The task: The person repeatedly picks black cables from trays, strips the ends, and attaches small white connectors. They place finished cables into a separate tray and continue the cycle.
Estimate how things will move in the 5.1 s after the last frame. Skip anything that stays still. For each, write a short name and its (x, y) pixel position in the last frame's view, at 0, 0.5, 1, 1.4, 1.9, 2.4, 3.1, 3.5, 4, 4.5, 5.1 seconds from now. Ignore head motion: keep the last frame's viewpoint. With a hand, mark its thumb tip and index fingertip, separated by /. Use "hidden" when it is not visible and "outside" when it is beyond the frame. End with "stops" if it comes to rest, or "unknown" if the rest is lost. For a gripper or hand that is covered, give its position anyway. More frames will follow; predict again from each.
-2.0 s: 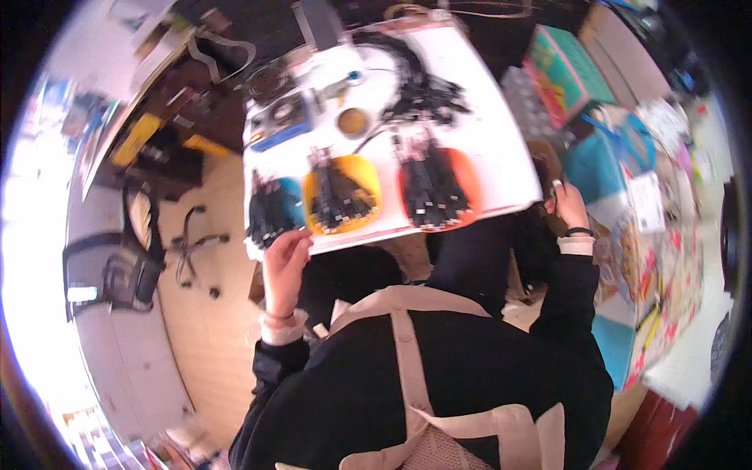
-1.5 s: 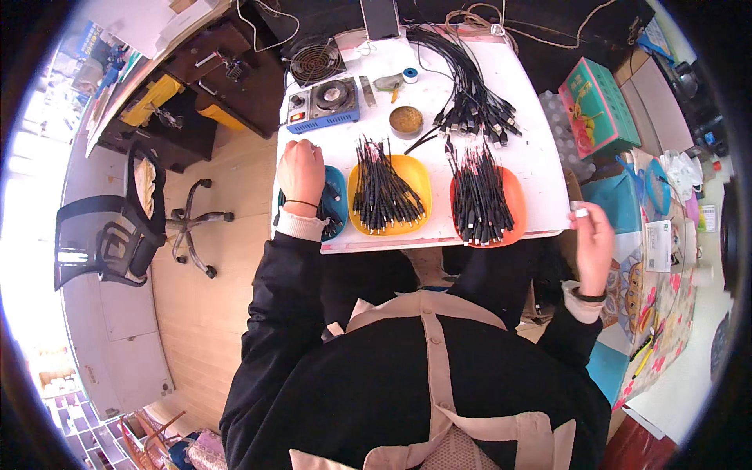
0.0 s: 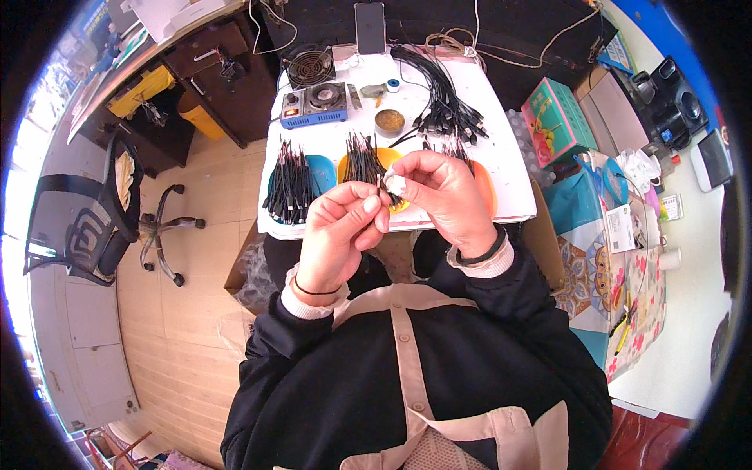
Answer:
bunch of black cables: (381, 189) (381, 196) (376, 201) (366, 204) (342, 198) (348, 203) (396, 207) (397, 202) (410, 210) (409, 205) (410, 199)
left hand: (373, 197)/(382, 198) (372, 201)/(381, 201) (370, 206)/(377, 195) (358, 209)/(367, 201) (336, 202)/(343, 194) (340, 186)/(348, 178) (391, 195)/(396, 184) (393, 200)/(400, 195) (405, 215)/(413, 214) (405, 209)/(410, 208) (407, 204)/(413, 204)
right hand: (394, 181)/(390, 175) (387, 190)/(383, 182) (391, 187)/(378, 179) (378, 198)/(374, 195) (384, 159)/(390, 160) (390, 151)/(392, 146) (412, 195)/(410, 188) (412, 189)/(407, 187) (423, 203)/(414, 200) (466, 171)/(470, 172) (471, 182)/(475, 185)

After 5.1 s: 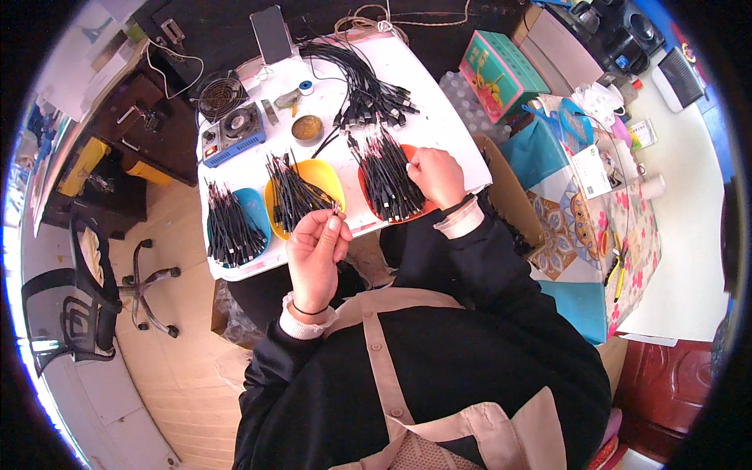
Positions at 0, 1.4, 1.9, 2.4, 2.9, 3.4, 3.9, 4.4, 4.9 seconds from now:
bunch of black cables: (337, 213) (358, 212) (363, 220) (359, 226) (366, 228) (329, 196) (312, 144) (337, 249) (326, 236)
left hand: (335, 219)/(343, 216) (355, 214)/(364, 212) (350, 222)/(361, 223) (347, 231)/(360, 229) (363, 237)/(371, 232) (326, 202)/(336, 201) (286, 103)/(301, 96) (330, 276)/(345, 271) (320, 231)/(328, 222)
right hand: (411, 166)/(417, 167) (367, 205)/(368, 201) (379, 205)/(373, 200) (370, 220)/(362, 204) (368, 207)/(360, 204) (366, 92)/(373, 88) (382, 193)/(389, 187) (369, 198)/(356, 195) (354, 221)/(362, 211)

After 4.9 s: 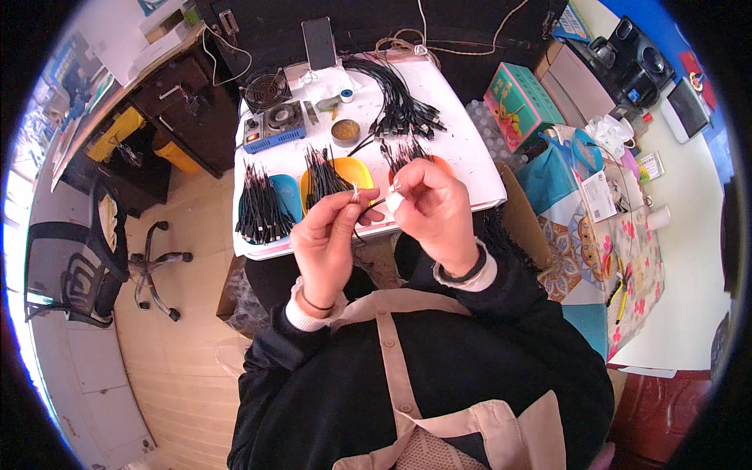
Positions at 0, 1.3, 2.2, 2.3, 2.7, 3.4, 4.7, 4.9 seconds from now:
bunch of black cables: (363, 211) (399, 223) (392, 226) (394, 227) (390, 241) (392, 236) (386, 258) (386, 261)
left hand: (358, 207)/(366, 200) (391, 226)/(402, 227) (388, 227)/(396, 229) (388, 229)/(397, 231) (380, 246)/(390, 250) (386, 250)/(384, 237) (377, 264)/(384, 263) (379, 263)/(386, 259)
right hand: (389, 201)/(398, 193) (413, 209)/(402, 204) (394, 212)/(397, 213) (394, 211)/(403, 218) (419, 243)/(412, 219) (407, 235)/(406, 227) (403, 259)/(396, 245) (403, 258)/(398, 251)

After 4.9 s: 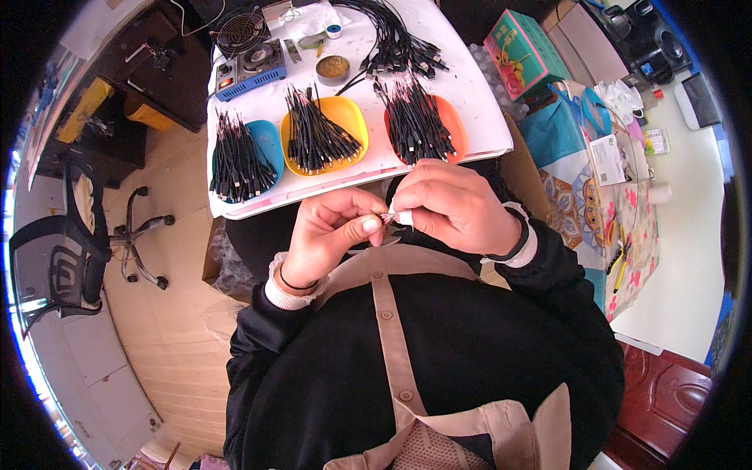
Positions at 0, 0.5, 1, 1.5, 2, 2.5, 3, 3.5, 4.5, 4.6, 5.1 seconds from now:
bunch of black cables: (387, 220) (395, 235) (395, 231) (390, 231) (385, 235) (386, 207) (306, 158) (264, 220) (263, 222) (264, 224) (259, 227)
left hand: (377, 223)/(385, 216) (385, 237)/(390, 234) (380, 217)/(389, 219) (384, 231)/(390, 226) (378, 227)/(390, 228) (376, 214)/(387, 205) (329, 104)/(334, 99) (319, 77)/(318, 76) (274, 68)/(272, 63) (264, 67)/(263, 63) (240, 66)/(237, 66)
right hand: (406, 217)/(402, 209) (421, 233)/(410, 216) (405, 218)/(401, 226) (407, 231)/(405, 219) (410, 231)/(403, 215) (399, 203)/(400, 193) (398, 164)/(391, 147) (400, 179)/(395, 174) (399, 192)/(392, 185) (397, 193)/(390, 187) (392, 191)/(388, 187)

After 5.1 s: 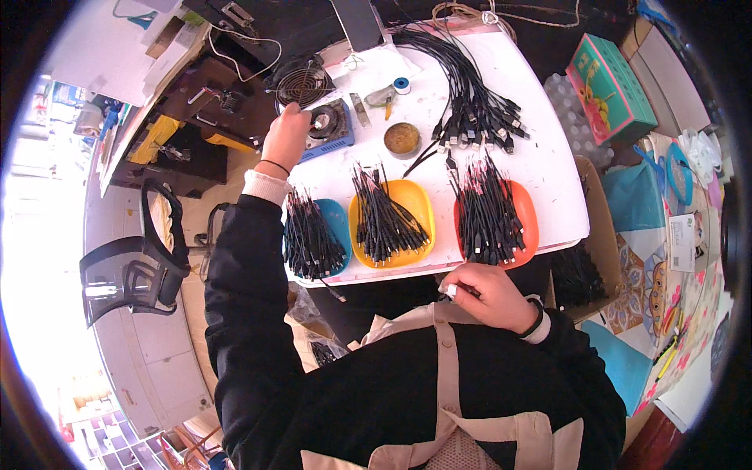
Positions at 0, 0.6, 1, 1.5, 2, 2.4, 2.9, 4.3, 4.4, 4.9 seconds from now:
bunch of black cables: (330, 289) (330, 287) (383, 270) (705, 311) hidden hidden hidden hidden hidden hidden
bunch of black cables: hidden hidden hidden hidden hidden hidden (299, 215) (398, 291) (397, 294) (401, 312)
left hand: (305, 125)/(303, 125) (307, 122)/(306, 120) (371, 243)/(378, 229) (373, 258)/(374, 230) (317, 231)/(315, 230) (324, 207)/(315, 212) (302, 210)/(301, 208) (392, 294)/(402, 291) (389, 298)/(400, 297) (390, 312)/(405, 319)
right hand: (452, 292)/(449, 286) (456, 292)/(452, 285) (421, 309)/(418, 278) (695, 311)/(689, 292) (594, 205)/(596, 211) (592, 220)/(590, 204) (399, 192)/(410, 190) (407, 299)/(407, 292) (409, 303)/(409, 296) (410, 314)/(406, 301)

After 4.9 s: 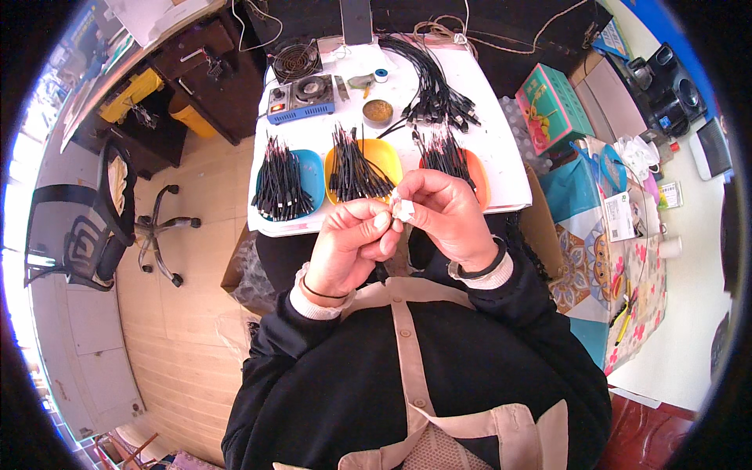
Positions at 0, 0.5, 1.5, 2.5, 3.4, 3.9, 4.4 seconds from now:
bunch of black cables: (391, 209) (395, 213) (408, 195) (409, 207) (425, 203) (394, 187) (418, 140)
left hand: (380, 211)/(393, 220) (388, 221)/(399, 210) (403, 200)/(410, 195) (412, 189)/(420, 178) (418, 209)/(426, 207) (391, 189)/(398, 193) (416, 104)/(425, 106)
right hand: (402, 207)/(396, 197) (409, 200)/(400, 197) (463, 166)/(466, 168) (429, 195)/(433, 186) (433, 186)/(424, 191) (453, 92)/(455, 93) (431, 219)/(438, 216)

